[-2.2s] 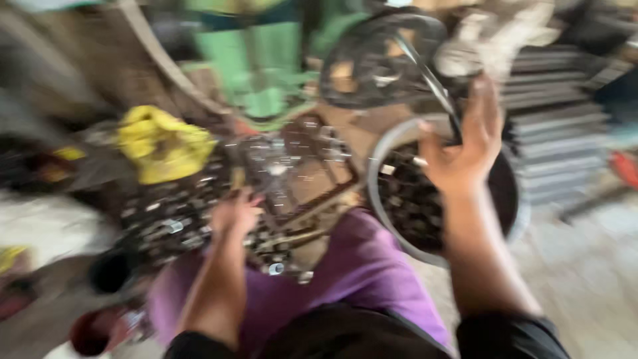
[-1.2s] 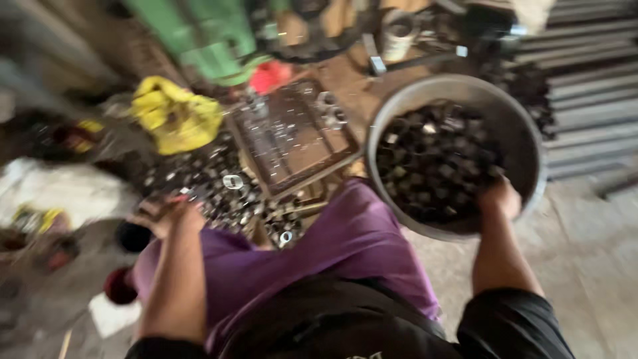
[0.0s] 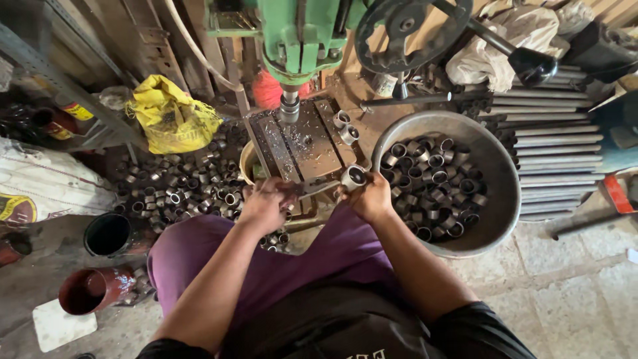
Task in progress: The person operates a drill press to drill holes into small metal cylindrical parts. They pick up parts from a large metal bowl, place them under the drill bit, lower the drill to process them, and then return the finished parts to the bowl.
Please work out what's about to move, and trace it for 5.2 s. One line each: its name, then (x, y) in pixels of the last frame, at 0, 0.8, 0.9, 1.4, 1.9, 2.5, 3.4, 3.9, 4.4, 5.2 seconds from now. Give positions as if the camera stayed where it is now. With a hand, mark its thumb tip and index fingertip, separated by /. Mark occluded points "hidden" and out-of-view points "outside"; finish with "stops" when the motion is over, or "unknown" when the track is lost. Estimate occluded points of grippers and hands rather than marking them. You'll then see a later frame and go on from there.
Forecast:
red-handled pliers: (310, 187) (311, 197) (311, 197) (273, 168) (272, 160) (272, 159) (271, 157) (275, 159) (274, 161) (279, 158)
drill press feed lever with black knobs: (488, 38) (488, 38) (488, 38) (488, 38) (475, 53) (461, 68) (431, 83) (428, 78) (428, 74) (435, 95)
short metal sleeve: (355, 177) (334, 180) (334, 180) (291, 153) (287, 144) (286, 144) (285, 143) (288, 144) (288, 144) (293, 142)
left hand: (279, 211)/(292, 196) (291, 221)/(294, 213) (290, 220)/(295, 214) (263, 178)/(259, 172) (266, 168)/(255, 164) (266, 166)/(255, 163) (264, 164)/(254, 160) (267, 167)/(256, 163) (267, 170)/(257, 164) (273, 169)/(262, 162)
right hand: (370, 168)/(350, 166) (345, 171)/(325, 172) (344, 171)/(325, 171) (389, 150)/(390, 134) unknown

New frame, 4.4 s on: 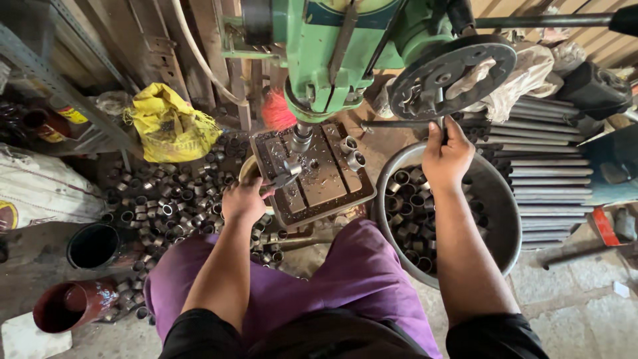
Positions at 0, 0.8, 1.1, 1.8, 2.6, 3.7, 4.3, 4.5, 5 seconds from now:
red-handled pliers: (278, 182) (283, 180) (284, 181) (281, 183) (284, 182) (226, 195) (244, 202) (258, 200) (316, 213)
drill press feed lever with black knobs: (440, 112) (441, 128) (484, 26) (467, 114) (457, 119) (507, 106) stops
short metal sleeve: (293, 167) (298, 164) (298, 167) (296, 168) (298, 170) (249, 173) hidden hidden hidden
short metal sleeve: hidden hidden hidden hidden hidden hidden hidden (455, 213) (390, 201)
left hand: (271, 191)/(260, 185) (276, 191)/(265, 183) (277, 190)/(266, 184) (274, 191)/(262, 183) (277, 192)/(264, 186) (217, 221)/(208, 209) (230, 227)/(229, 213) (242, 226)/(244, 214) (293, 230)/(301, 221)
right hand: (435, 123)/(440, 114) (453, 91)/(442, 91) (489, 38)/(479, 37) (456, 133)/(457, 127) (459, 139)/(475, 128) (453, 215)/(454, 213) (462, 203)/(464, 201) (456, 207)/(462, 209) (399, 202)/(407, 195)

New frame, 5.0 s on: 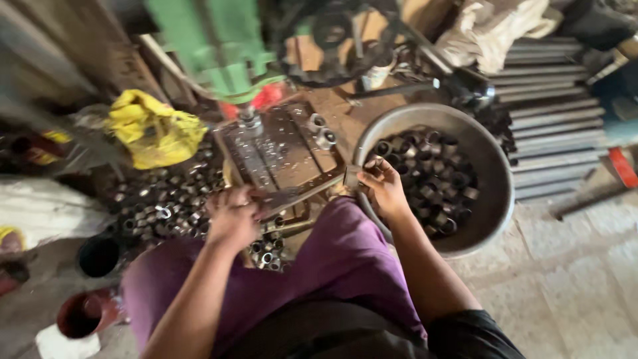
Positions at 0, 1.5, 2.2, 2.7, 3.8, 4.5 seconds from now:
red-handled pliers: (278, 199) (246, 175) (246, 174) stops
drill press feed lever with black knobs: (431, 55) (406, 81) (391, 72) (389, 74) (395, 77) (396, 85)
short metal sleeve: (353, 176) (259, 158) (259, 156) stops
left hand: (256, 220)/(264, 210) (241, 184)/(231, 177) (241, 184)/(233, 174) (243, 184)/(233, 170) (243, 183)/(235, 181) (243, 183)/(235, 177)
right hand: (362, 176)/(369, 168) (405, 92)/(416, 89) (385, 88)/(392, 79) (383, 85)/(392, 83) (379, 80)/(383, 84) (399, 20)/(391, 25)

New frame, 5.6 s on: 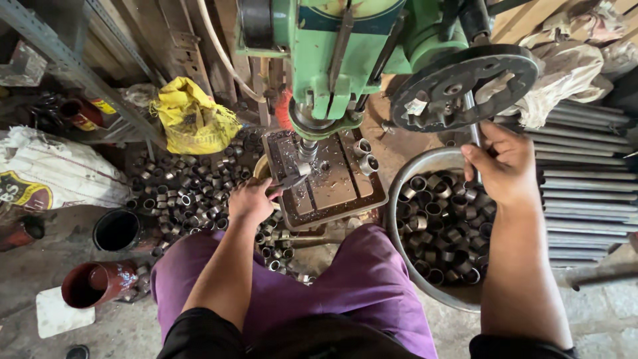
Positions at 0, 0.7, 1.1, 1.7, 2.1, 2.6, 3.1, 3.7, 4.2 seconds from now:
red-handled pliers: (287, 183) (289, 184) (274, 188) (215, 207) (259, 200) (295, 218) (315, 215) stops
drill press feed lever with black knobs: (474, 125) (490, 121) stops
short metal sleeve: (303, 170) (307, 170) (290, 171) hidden hidden hidden hidden hidden hidden
short metal sleeve: hidden hidden hidden hidden (468, 215) (407, 219) (351, 203) (336, 202) (337, 202)
left hand: (277, 192)/(270, 181) (280, 193)/(271, 183) (259, 207)/(258, 186) (221, 225)/(203, 205) (246, 219)/(245, 208) (270, 233)/(278, 225) (290, 245)/(299, 233) (293, 245)/(300, 236) (284, 239)/(292, 232)
right hand: (464, 147)/(462, 142) (519, 178)/(603, 161) (538, 217)/(585, 203) (463, 229)/(459, 219) (460, 216)/(468, 214) (430, 211)/(408, 204) (359, 202)/(358, 198) (340, 207)/(348, 190) (349, 202)/(355, 188)

